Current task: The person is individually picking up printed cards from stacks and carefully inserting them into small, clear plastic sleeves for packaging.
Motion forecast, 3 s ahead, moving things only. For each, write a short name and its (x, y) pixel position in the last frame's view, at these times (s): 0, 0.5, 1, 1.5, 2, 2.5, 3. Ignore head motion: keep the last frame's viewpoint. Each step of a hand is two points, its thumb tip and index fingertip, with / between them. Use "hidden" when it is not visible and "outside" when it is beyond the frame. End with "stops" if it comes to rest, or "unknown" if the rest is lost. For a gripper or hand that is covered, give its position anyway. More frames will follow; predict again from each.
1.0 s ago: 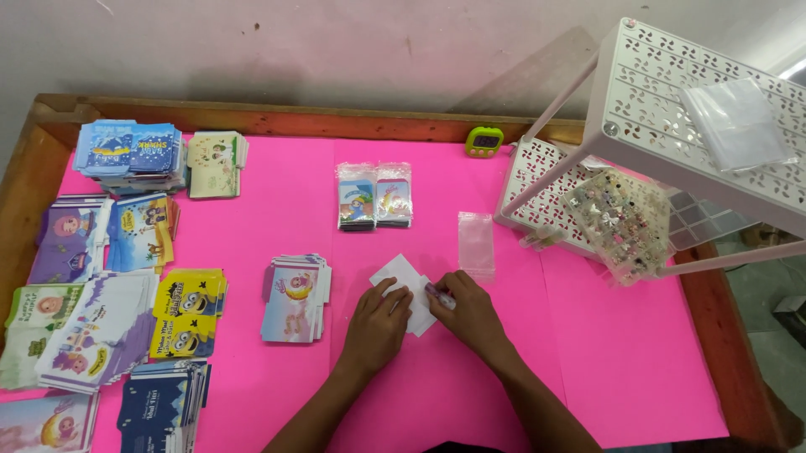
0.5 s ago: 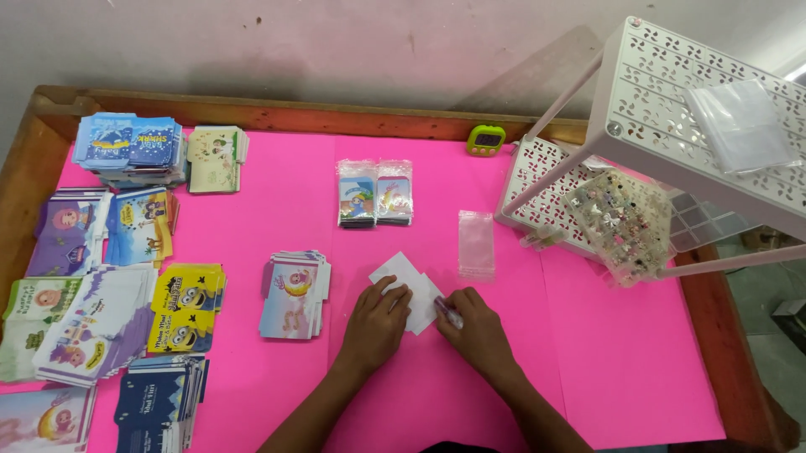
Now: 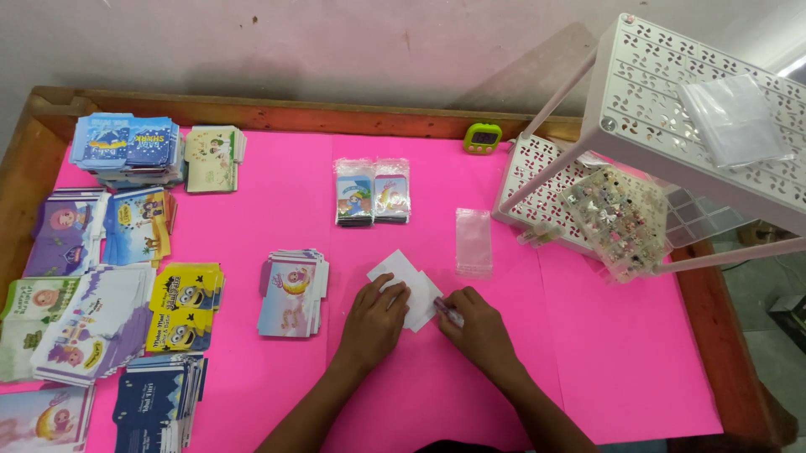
small purple glue stick: (448, 312) (446, 301) (437, 293) (440, 297) (444, 314) (450, 306) (441, 290)
right hand: (439, 313)/(447, 310) (435, 303)/(443, 296) (427, 297)/(435, 290) (427, 301)/(436, 293) (432, 315)/(442, 314) (437, 313)/(448, 303) (430, 291)/(440, 289)

